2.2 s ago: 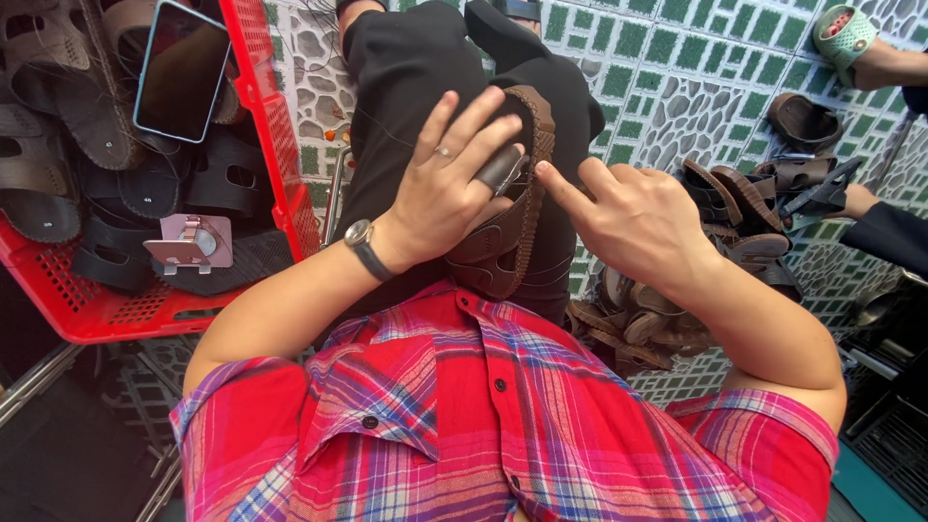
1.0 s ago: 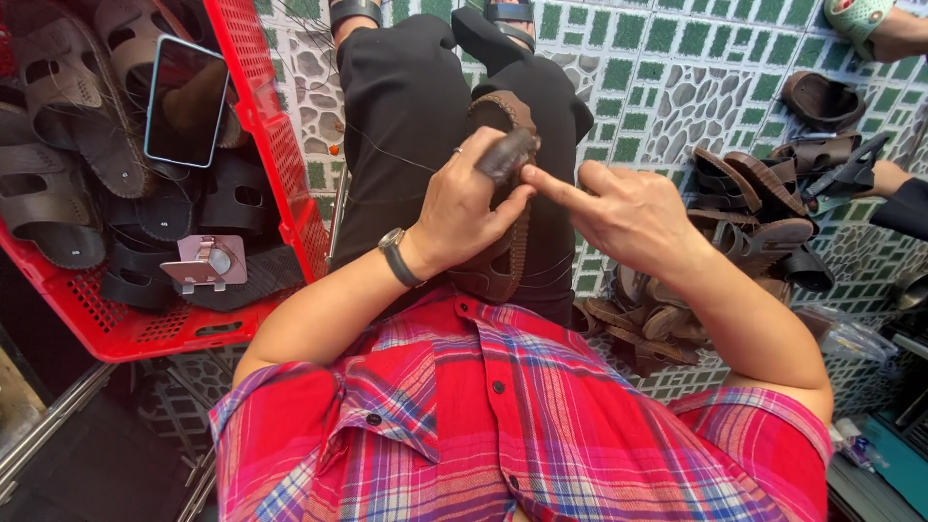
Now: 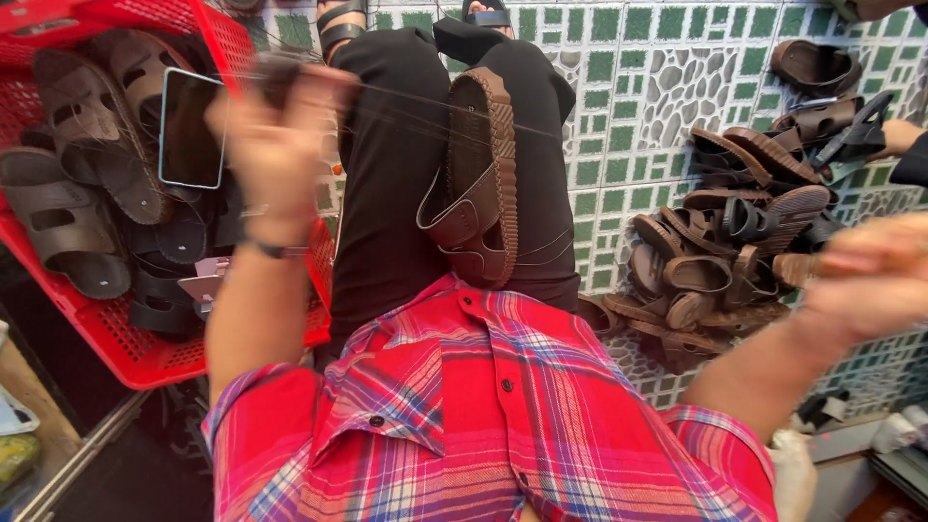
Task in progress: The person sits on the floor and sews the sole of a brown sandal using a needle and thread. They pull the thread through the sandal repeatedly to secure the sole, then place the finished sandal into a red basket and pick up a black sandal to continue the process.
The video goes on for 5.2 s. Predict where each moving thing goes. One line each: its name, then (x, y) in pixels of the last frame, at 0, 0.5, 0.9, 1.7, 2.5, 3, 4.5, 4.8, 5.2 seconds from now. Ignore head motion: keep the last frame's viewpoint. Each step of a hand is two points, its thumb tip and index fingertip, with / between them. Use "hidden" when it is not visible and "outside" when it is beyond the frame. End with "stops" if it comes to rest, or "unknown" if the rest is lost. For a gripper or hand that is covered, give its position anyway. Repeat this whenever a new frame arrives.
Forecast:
brown sandal: (478, 177) (459, 205) (447, 210) (423, 177) (384, 156) (445, 182) (457, 183) (475, 199) (481, 239)
sewing awl with brass handle: (505, 240) (498, 274) (491, 266) (489, 165) (480, 147) (503, 159) (545, 152) (557, 151) (523, 158)
thin dark thread: (406, 99) (397, 151) (357, 149) (357, 149) (405, 177) (435, 195) (504, 157) (510, 144) (501, 145)
left hand: (313, 78)/(286, 84) (361, 235)/(321, 226) (463, 201)/(431, 125) (458, 189)/(451, 139) (456, 192)/(432, 166) (402, 171)/(365, 177) (485, 183)/(464, 140) (493, 180)/(464, 122) (491, 181)/(481, 140)
right hand: outside/(897, 199) (473, 282)/(485, 236) (478, 278)/(473, 241) (506, 162)/(463, 150) (481, 161)/(455, 144) (496, 175)/(498, 134) (566, 164)/(519, 140) (536, 168)/(542, 124) (538, 131)/(502, 143)

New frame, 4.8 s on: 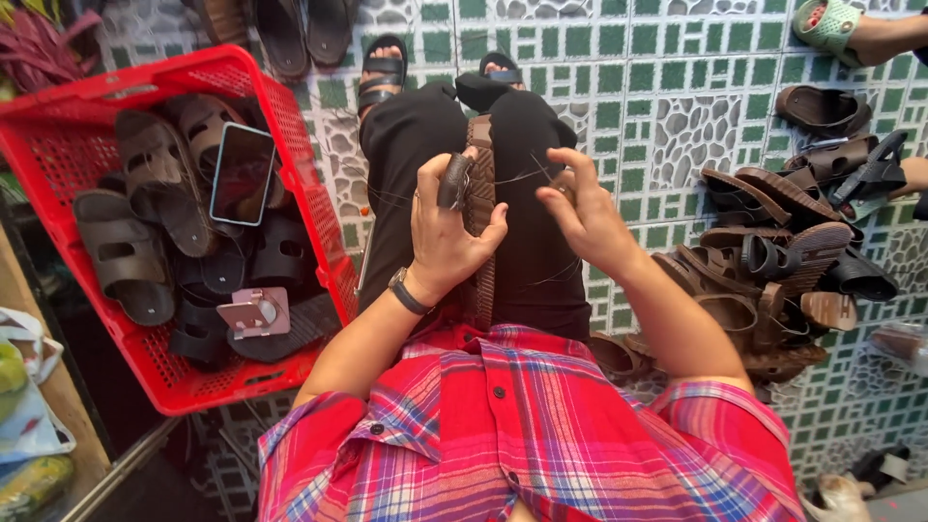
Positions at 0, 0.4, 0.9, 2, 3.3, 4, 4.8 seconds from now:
brown sandal: (480, 218) (469, 201) (455, 177) (477, 142) (522, 139) (510, 126) (494, 131)
sewing awl with brass handle: (561, 180) (530, 187) hidden (583, 321) (591, 326) (598, 332) (554, 342)
thin dark thread: (519, 177) (511, 178) (498, 179) hidden (515, 260) hidden hidden
left hand: (500, 205)/(472, 152) (498, 206)/(489, 169) (461, 178)/(448, 166) (531, 305)/(500, 276) (540, 287)/(513, 261) (494, 321)/(469, 287) (492, 323)/(486, 279)
right hand: (542, 196)/(546, 156) (543, 162)/(509, 174) (599, 228)/(560, 212) (547, 303)/(552, 298) (553, 311)/(543, 301) (563, 337)/(563, 310) (513, 346)/(532, 278)

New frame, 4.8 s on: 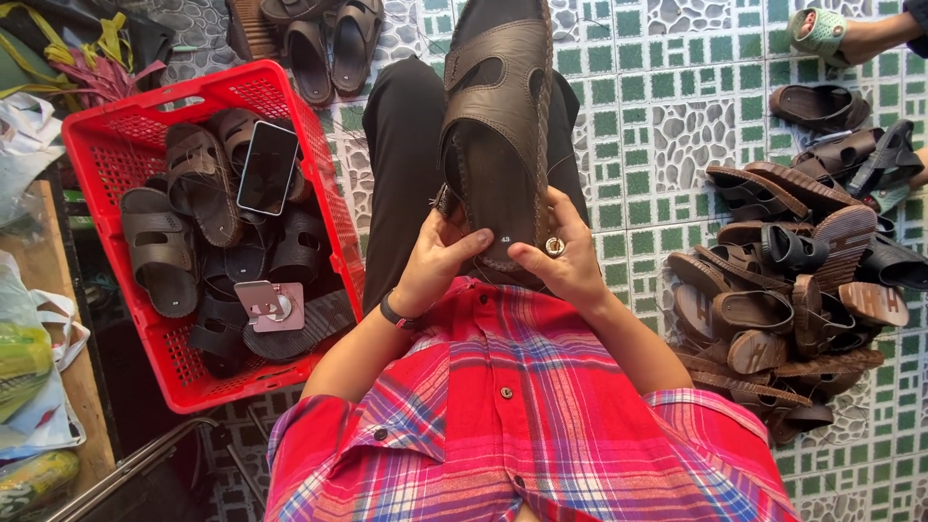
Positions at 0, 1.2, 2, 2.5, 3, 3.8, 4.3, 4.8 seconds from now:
brown sandal: (497, 130) (819, 149) stops
sewing awl with brass handle: (554, 246) (585, 212) (530, 214) (522, 212) (495, 210) (437, 191) (444, 201) (473, 200)
pink phone stand: (270, 304) (270, 304) (263, 305) (257, 296) (178, 456) (399, 501) (372, 496) (332, 489)
left hand: (491, 232)/(483, 193) (242, 232)/(233, 225) (265, 315)/(245, 303) (282, 292)/(263, 288) (197, 476)/(194, 463) (409, 473)/(412, 467) (398, 466)/(399, 464) (241, 387)/(238, 396)
right hand: (512, 249)/(527, 187) (549, 208)/(544, 187) (502, 212)/(494, 204) (494, 214)/(489, 206) (471, 213)/(465, 206) (425, 197)/(419, 190) (429, 206)/(424, 200) (453, 203)/(447, 198)

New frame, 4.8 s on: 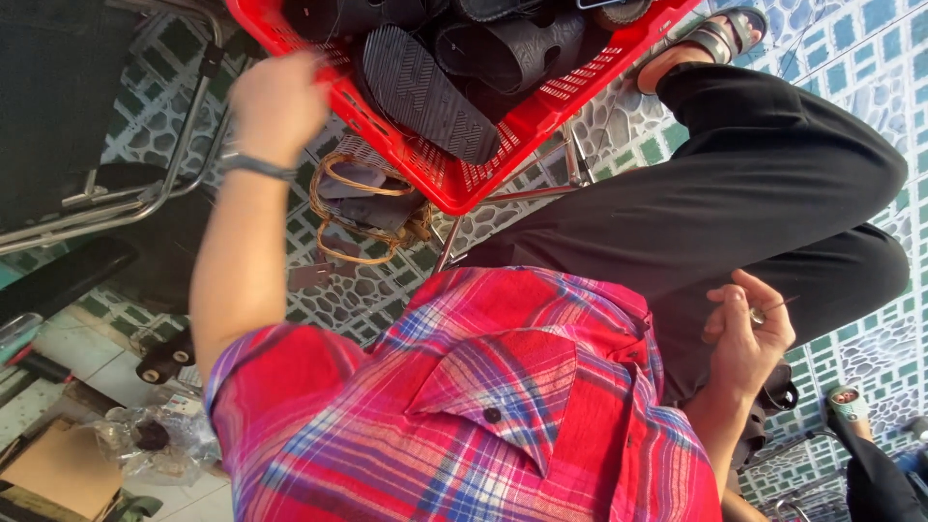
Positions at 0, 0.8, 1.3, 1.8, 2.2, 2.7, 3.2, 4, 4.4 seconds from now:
black sandal: (428, 96) outside (848, 370) outside (760, 312) (749, 298) (764, 300) (787, 316) (778, 315)
sewing awl with brass handle: (757, 316) (849, 394) (925, 504) (818, 438) (752, 397) (718, 384) (708, 377) (710, 387) (782, 397)
left hand: (324, 86)/(307, 85) (701, 104)/outside outside outside (666, 394)/(731, 364) (673, 384)/(712, 362) (689, 390)/(708, 389) (806, 351)/(866, 327) (786, 326)/(842, 301)
right hand: (735, 287)/(736, 277) (844, 360)/(849, 349) outside outside (750, 373)/(787, 359) (703, 362)/(757, 347) (687, 354)/(773, 354) (688, 359)/(768, 360) (781, 364)/(807, 362)

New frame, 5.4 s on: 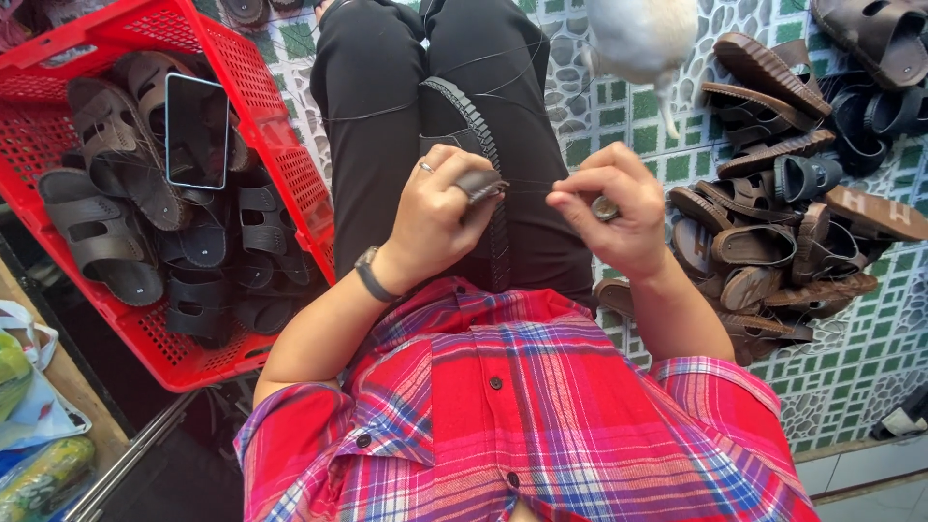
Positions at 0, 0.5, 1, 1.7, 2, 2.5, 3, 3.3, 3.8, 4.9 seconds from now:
sewing awl with brass handle: (605, 207) (692, 169) (547, 199) (557, 199) (593, 189) (528, 159) (518, 165) (523, 157) (512, 135) (503, 166)
thin dark thread: (525, 187) (374, 206) (461, 190) (489, 207) (380, 183) (364, 123) (364, 123) (364, 123) (364, 123) (387, 190)
left hand: (499, 190)/(493, 189) (58, 279)/(58, 265) (428, 204)/(413, 197) (482, 240)/(471, 209) (251, 210)/(230, 166) (474, 215)/(433, 120) (501, 209)/(474, 160) (484, 197)/(474, 127) (474, 166)/(470, 136) (475, 202)/(480, 187)
right hand: (553, 191)/(560, 184) (651, 142)/(659, 129) (516, 192)/(511, 183) (519, 206)/(510, 201) (581, 197)/(568, 174) (542, 162)/(505, 155) (523, 168)/(501, 159) (521, 160)/(520, 156) (519, 153)/(472, 158) (521, 159)/(475, 153)

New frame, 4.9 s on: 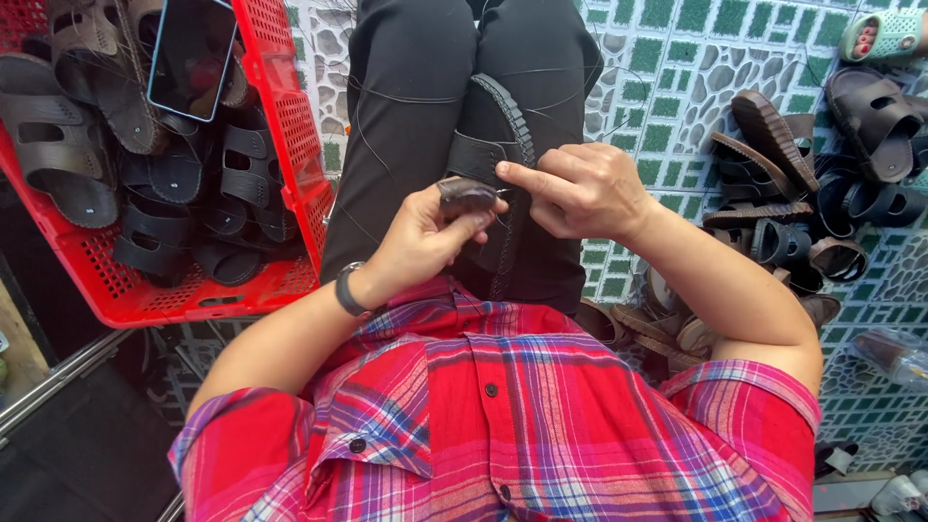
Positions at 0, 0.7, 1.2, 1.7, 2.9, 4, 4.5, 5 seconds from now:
black sandal: (493, 181) (493, 181) (493, 181) (497, 170) (478, 167) (493, 184) (486, 181) (486, 181)
sewing awl with brass handle: (525, 187) (545, 187) (537, 189) (579, 190) (570, 173) hidden (590, 208) (575, 194)
thin dark thread: (399, 181) (481, 145) (486, 150) (481, 140) (423, 183) hidden (486, 196) (450, 182)
left hand: (489, 218)/(498, 204) (507, 230)/(507, 194) (505, 218)/(495, 182) (535, 204)/(539, 175) (528, 265)/(532, 257) (489, 158)/(497, 91) (454, 224)/(428, 226) (419, 194)/(421, 138)
right hand: (544, 184)/(500, 167) (539, 187)/(535, 180) (535, 189)/(532, 182) (590, 194)/(540, 179) (542, 177)/(525, 179) unknown

